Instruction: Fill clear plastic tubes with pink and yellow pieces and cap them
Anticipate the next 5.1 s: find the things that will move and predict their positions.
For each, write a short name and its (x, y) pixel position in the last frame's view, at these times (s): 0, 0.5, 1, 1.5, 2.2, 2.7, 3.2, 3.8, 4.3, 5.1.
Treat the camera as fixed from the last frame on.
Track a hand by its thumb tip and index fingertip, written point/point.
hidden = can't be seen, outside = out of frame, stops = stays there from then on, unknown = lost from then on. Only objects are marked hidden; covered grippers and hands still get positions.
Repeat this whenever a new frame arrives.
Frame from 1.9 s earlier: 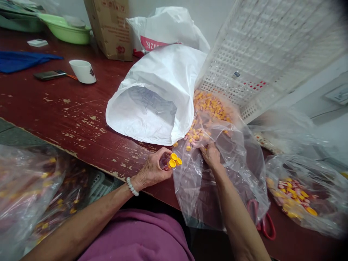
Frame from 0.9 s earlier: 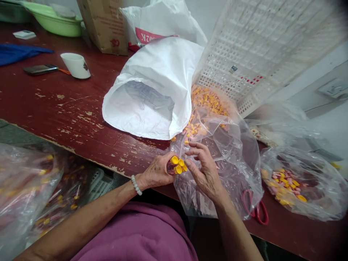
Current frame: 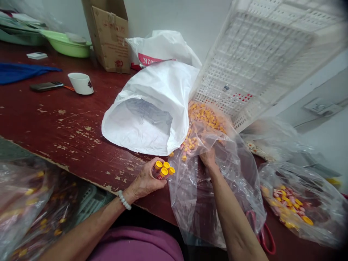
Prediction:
bunch of clear plastic tubes: (162, 170) (170, 179) (163, 180) (137, 179) outside hidden hidden hidden hidden hidden
left hand: (169, 179)/(167, 167) (173, 189)/(174, 178) (170, 191)/(172, 179) (149, 192)/(148, 182) outside outside outside (137, 117)/(142, 120) (133, 114)/(134, 110) (126, 126)/(127, 122)
right hand: (201, 146)/(201, 142) (178, 184)/(173, 173) (154, 199)/(159, 178) (139, 200)/(146, 167) (77, 213)/(74, 187) (72, 214)/(65, 196) (117, 159)/(113, 151) (150, 121)/(150, 119) (149, 114)/(150, 109) (142, 125)/(140, 117)

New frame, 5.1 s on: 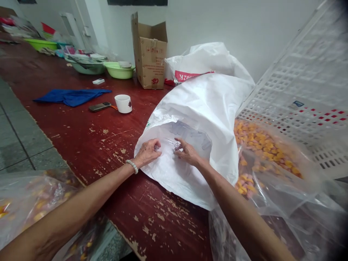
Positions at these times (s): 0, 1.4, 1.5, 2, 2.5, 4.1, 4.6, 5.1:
bunch of clear plastic tubes: (157, 147) (148, 201) (148, 201) (141, 169) (155, 175) (185, 225) (185, 231) (182, 229)
left hand: (159, 153)/(160, 149) (157, 201)/(160, 197) (157, 201)/(160, 195) (148, 173)/(149, 160) (162, 187)/(158, 164) (204, 251)/(190, 212) (204, 260)/(192, 221) (202, 256)/(189, 218)
right hand: (176, 152)/(174, 141) (160, 202)/(144, 170) (159, 203)/(143, 167) (167, 142)/(166, 139) (160, 184)/(164, 177) (260, 216)/(257, 209) (233, 205)/(231, 200) (209, 200)/(211, 186)

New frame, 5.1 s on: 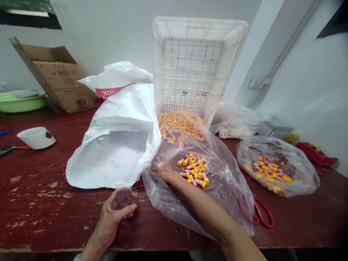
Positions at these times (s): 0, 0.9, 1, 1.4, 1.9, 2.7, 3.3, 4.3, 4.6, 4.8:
bunch of clear plastic tubes: (122, 199) (124, 201) (127, 201) (137, 202) (146, 207) (142, 203) (159, 210) (151, 203) (158, 207) (159, 210)
pink piece with yellow cap: hidden hidden hidden (188, 163) (156, 199) (148, 197) (165, 204) (159, 198) (166, 202) hidden
pink piece with yellow cap: hidden hidden hidden hidden hidden (195, 185) (164, 211) (155, 203) (163, 209) (164, 213)
pink piece with yellow cap: hidden hidden hidden hidden hidden hidden hidden hidden (179, 180) (161, 198)
left hand: (137, 203)/(130, 191) (140, 207)/(134, 193) (142, 207)/(135, 193) (147, 210)/(145, 196) (156, 215)/(154, 202) (155, 212)/(149, 200) (163, 219)/(164, 208) (157, 214)/(157, 200) (159, 217)/(163, 205) (160, 221)/(164, 210)

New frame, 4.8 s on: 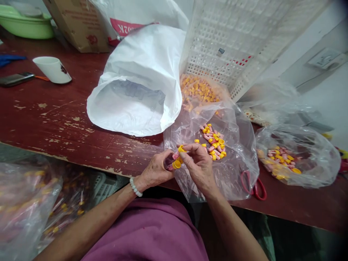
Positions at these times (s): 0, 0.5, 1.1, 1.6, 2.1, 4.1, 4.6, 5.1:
bunch of clear plastic tubes: (171, 162) (168, 162) (170, 158) (168, 160) (154, 156) hidden hidden hidden
pink piece with yellow cap: (179, 152) (168, 156) (170, 155) hidden hidden hidden hidden hidden
pink piece with yellow cap: hidden hidden (186, 145) (167, 158) hidden hidden hidden hidden
left hand: (172, 170)/(176, 163) (172, 168)/(170, 163) (171, 166)/(173, 162) (171, 169)/(169, 164) (167, 173)/(170, 165) (127, 94)/(128, 91) (143, 98)/(139, 90) (135, 106)/(131, 93)
right hand: (182, 153)/(183, 150) (176, 164)/(174, 154) (189, 146)/(189, 142) (165, 171)/(167, 158) (152, 180)/(155, 149) unknown

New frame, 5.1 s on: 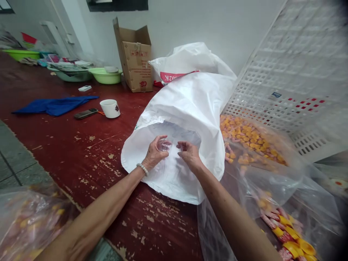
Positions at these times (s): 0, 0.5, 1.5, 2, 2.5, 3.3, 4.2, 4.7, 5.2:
bunch of clear plastic tubes: (164, 145) (166, 160) (170, 175) (181, 203) (198, 242) (210, 248) outside outside outside
pink piece with yellow cap: (256, 237) (256, 237) (256, 237) (258, 233) outside outside outside outside outside
left hand: (168, 152)/(167, 137) (170, 170)/(169, 155) (181, 187)/(176, 169) (196, 219)/(191, 196) outside/(210, 238) outside/(216, 242) outside outside outside
right hand: (181, 153)/(178, 143) (171, 170)/(171, 152) (175, 195)/(190, 163) (262, 236)/(259, 230) outside outside outside outside outside

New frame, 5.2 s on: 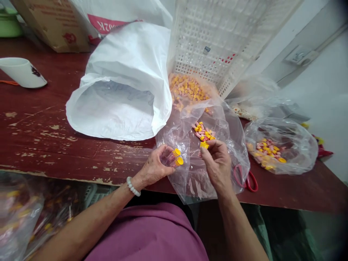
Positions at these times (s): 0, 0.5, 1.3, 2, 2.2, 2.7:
bunch of clear plastic tubes: (171, 157) (172, 160) (165, 155) (172, 158) (171, 158) (165, 152)
pink piece with yellow cap: (179, 162) (180, 165) (173, 157) hidden hidden hidden
pink piece with yellow cap: (176, 153) (178, 155) (170, 149) hidden hidden hidden
pink piece with yellow cap: (204, 146) (175, 158) (166, 152) hidden hidden hidden
pink piece with yellow cap: hidden hidden hidden (171, 152) (172, 152) (163, 147)
left hand: (180, 170)/(174, 156) (177, 173)/(175, 158) (174, 164)/(169, 151) (171, 167)/(171, 161) (172, 168)/(170, 161) (172, 163)/(167, 154)
right hand: (201, 148)/(204, 145) (169, 179)/(181, 153) (203, 145)/(200, 142) (178, 153)/(178, 140) (173, 166)/(175, 151) (208, 150)/(207, 149)

